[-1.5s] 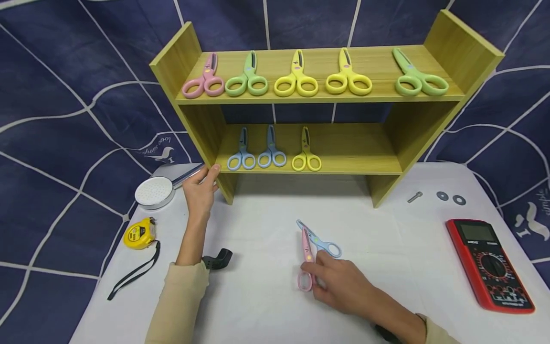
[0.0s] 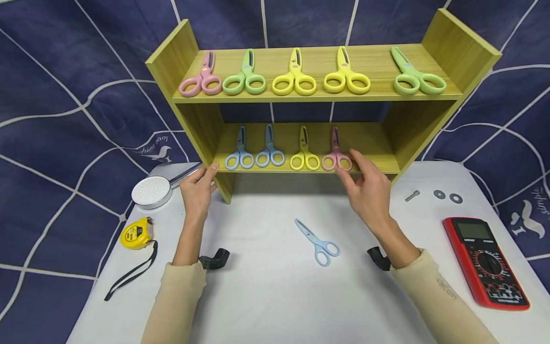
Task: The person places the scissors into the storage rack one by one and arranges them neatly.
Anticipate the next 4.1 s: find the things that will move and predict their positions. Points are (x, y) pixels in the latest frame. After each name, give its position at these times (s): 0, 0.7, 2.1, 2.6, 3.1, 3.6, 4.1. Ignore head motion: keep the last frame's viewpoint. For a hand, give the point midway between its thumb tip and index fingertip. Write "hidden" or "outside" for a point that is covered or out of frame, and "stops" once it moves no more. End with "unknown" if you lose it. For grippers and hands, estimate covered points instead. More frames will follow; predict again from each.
light blue scissors: (317, 243) (315, 243) (320, 248) (361, 213) (366, 191) (377, 175) (371, 156)
right hand: (343, 161) (319, 257) (314, 266) (351, 232) (379, 198) (383, 186) (378, 167)

